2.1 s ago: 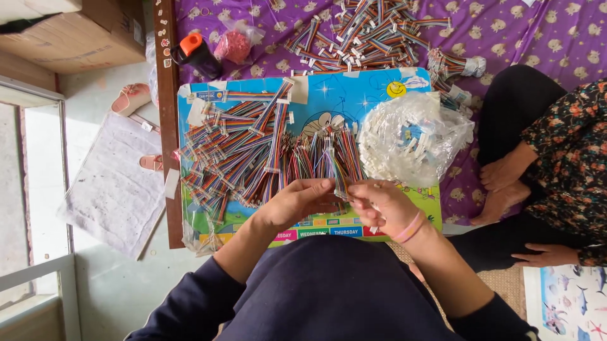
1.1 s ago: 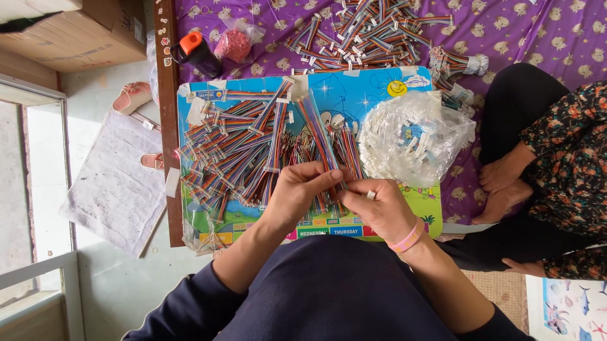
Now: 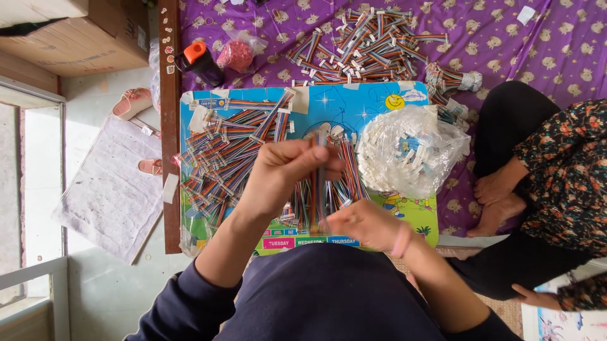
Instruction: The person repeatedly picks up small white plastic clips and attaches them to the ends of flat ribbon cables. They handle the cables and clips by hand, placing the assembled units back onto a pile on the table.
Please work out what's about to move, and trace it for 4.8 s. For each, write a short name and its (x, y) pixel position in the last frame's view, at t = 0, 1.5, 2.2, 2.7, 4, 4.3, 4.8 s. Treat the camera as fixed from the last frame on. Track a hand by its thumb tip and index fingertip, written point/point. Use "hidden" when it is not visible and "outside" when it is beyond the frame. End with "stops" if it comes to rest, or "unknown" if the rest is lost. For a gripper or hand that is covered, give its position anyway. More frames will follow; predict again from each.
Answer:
multicolored ribbon cable: (318, 185) (313, 196) (314, 210) (305, 210) (289, 212) stops
small white plastic clip: hidden hidden hidden (340, 176) (341, 198) (342, 201) (340, 195)
left hand: (328, 151)/(336, 161) (339, 174)/(343, 180) (344, 192)/(346, 201) (335, 196)/(336, 205) (331, 209)/(330, 215) (332, 208)/(331, 216) (332, 201)/(331, 212)
right hand: (327, 220)/(326, 227) (361, 150)/(334, 165) (351, 164)/(332, 167) (345, 181)/(336, 169) (348, 204)/(341, 195) (347, 206)/(345, 198) (340, 200)/(339, 196)

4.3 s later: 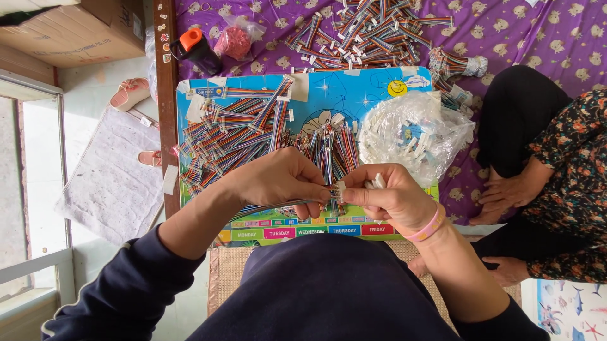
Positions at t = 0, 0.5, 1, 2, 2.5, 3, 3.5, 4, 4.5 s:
multicolored ribbon cable: (286, 204) (290, 200) (287, 200) (292, 195) (295, 192) (294, 193) (295, 196) (298, 184) (299, 176)
small white plastic clip: (340, 191) (338, 185) (332, 186) (334, 182) (336, 180) (337, 179) (339, 182) (339, 179) (336, 171)
handful of white plastic clips: (377, 184) (369, 183) (364, 187) (368, 181) (368, 179) (370, 179) (372, 182) (372, 179) (369, 175)
left hand: (328, 198)/(328, 206) (329, 191)/(328, 203) (321, 192)/(321, 208) (316, 177)/(313, 186) (320, 173)/(318, 183) (321, 174)/(314, 182) (325, 178)/(315, 188) (323, 186)/(315, 192) (324, 177)/(319, 185)
right hand: (345, 196)/(343, 188) (337, 191)/(336, 187) (332, 190)/(329, 188) (336, 189)/(334, 183) (335, 188)/(335, 182) (339, 187)/(337, 180) (341, 191)/(339, 184) (341, 185)/(339, 178) (336, 178)/(335, 174)

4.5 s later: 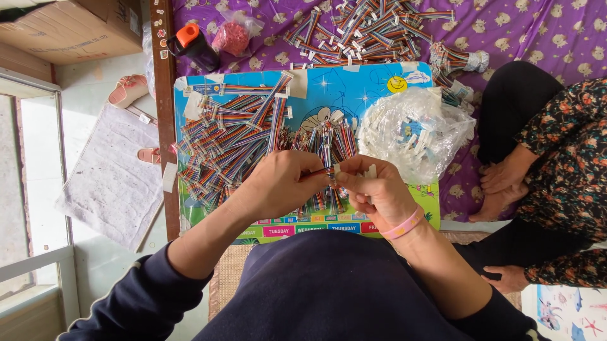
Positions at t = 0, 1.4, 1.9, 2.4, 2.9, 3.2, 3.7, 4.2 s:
multicolored ribbon cable: (299, 177) (261, 131) stops
multicolored ribbon cable: hidden hidden (333, 173) (333, 142) (328, 127) (326, 125) (324, 174) (322, 195)
small white plastic clip: (337, 171) (291, 114) stops
handful of white plastic clips: (370, 174) hidden hidden (365, 203) hidden hidden hidden hidden
left hand: (325, 177)/(320, 185) (279, 123)/(275, 120) (340, 184)/(329, 188) (341, 161)/(340, 176) (344, 155)/(343, 172) (348, 152)/(347, 166) (340, 128)/(341, 140) (356, 163)/(351, 176)
right hand: (337, 178)/(335, 174) (344, 192)/(355, 206) (343, 199)/(348, 211) (346, 174)/(345, 194) (338, 175)/(347, 192) (343, 179)/(350, 193) (353, 164)/(364, 190) (345, 145)/(341, 156)

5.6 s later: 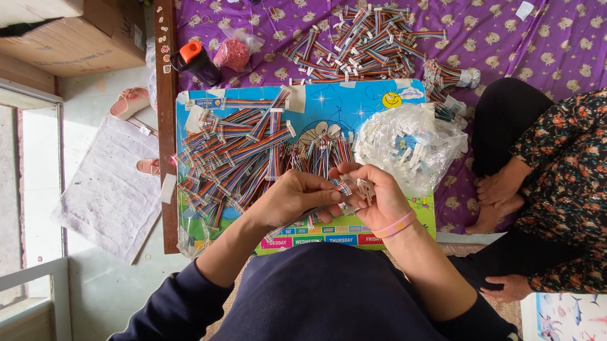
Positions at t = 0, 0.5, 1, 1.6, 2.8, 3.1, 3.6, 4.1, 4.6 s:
multicolored ribbon cable: (305, 212) (315, 210) (298, 208) (288, 209) (290, 209) (290, 209) (290, 210) (291, 203) (290, 202)
small white plastic clip: hidden (344, 160) (339, 183) (341, 194) (341, 197) (342, 197) (342, 198) (339, 189) (336, 188)
handful of white plastic clips: (364, 189) (360, 190) (361, 207) (376, 206) (380, 210) (382, 211) (382, 215) (375, 220) (374, 217)
left hand: (340, 199)/(343, 202) (345, 187)/(349, 191) (333, 196)/(336, 199) (330, 205)/(331, 210) (330, 204)/(332, 210) (330, 204)/(332, 211) (332, 207)/(333, 212) (335, 195)/(334, 208) (325, 196)/(323, 212)
right hand: (352, 172)/(340, 166) (348, 161)/(344, 150) (340, 188)/(331, 180) (348, 196)/(340, 188) (345, 198)/(340, 192) (344, 198)/(341, 192) (343, 200)/(342, 196) (342, 193)/(340, 188) (335, 193)/(334, 188)

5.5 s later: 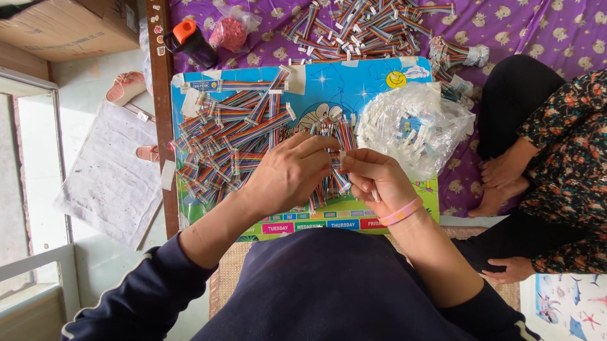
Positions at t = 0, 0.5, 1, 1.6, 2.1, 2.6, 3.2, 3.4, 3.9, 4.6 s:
multicolored ribbon cable: (296, 166) (253, 115) stops
multicolored ribbon cable: hidden hidden (349, 191) (350, 138) (329, 126) (328, 126) (319, 134) (325, 145) (324, 148) (323, 189)
small white plastic clip: (342, 160) (290, 110) stops
left hand: (332, 165)/(325, 169) (320, 165)/(322, 161) (358, 179)/(360, 190) (372, 182)/(381, 184) (347, 161)/(346, 178) (349, 148)/(343, 167) (301, 89)/(315, 89) (323, 107)/(334, 110) (322, 121)/(331, 131) (356, 156)/(356, 173)
right hand: (347, 161)/(341, 158) (340, 188)/(347, 195) (361, 182)/(359, 197) (364, 180)/(361, 189) (350, 178)/(354, 190) (350, 177)/(355, 191) (345, 184)/(350, 200) (335, 200)/(333, 208) (338, 195)/(338, 206) (352, 133)/(347, 150)

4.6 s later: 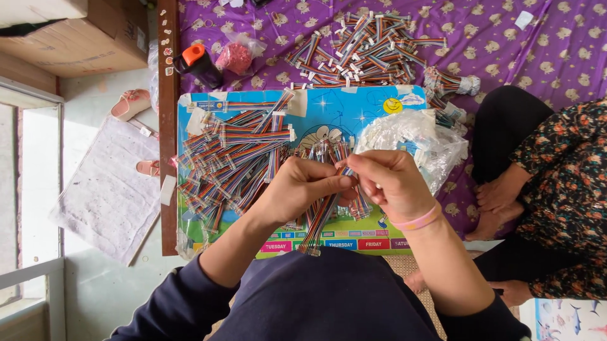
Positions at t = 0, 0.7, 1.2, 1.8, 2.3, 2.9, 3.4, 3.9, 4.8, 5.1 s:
multicolored ribbon cable: (322, 210) (317, 216) (316, 217) (308, 203) (305, 214) (303, 219) (289, 217) stops
small white plastic clip: hidden hidden hidden hidden (348, 175) (349, 200) (345, 201) (345, 201) (345, 207) (345, 207)
handful of white plastic clips: hidden hidden (371, 197) (371, 194) (376, 206) (374, 216) (385, 219) stops
left hand: (355, 180)/(354, 196) (347, 187)/(347, 194) (346, 186)/(346, 196) (339, 177)/(341, 186) (339, 199)/(340, 206) (339, 213)/(342, 216) (336, 215)/(335, 219) (333, 213)/(334, 215) (331, 219)/(335, 221) (333, 218)/(336, 220)
right hand: (351, 157)/(346, 173) (345, 158)/(352, 182) (348, 161)/(356, 186) (360, 158)/(346, 189) (356, 181)/(341, 171) (351, 196)/(334, 186) (354, 204)/(341, 193) (352, 206)/(341, 193) (353, 214)/(342, 201) (352, 213)/(341, 201)

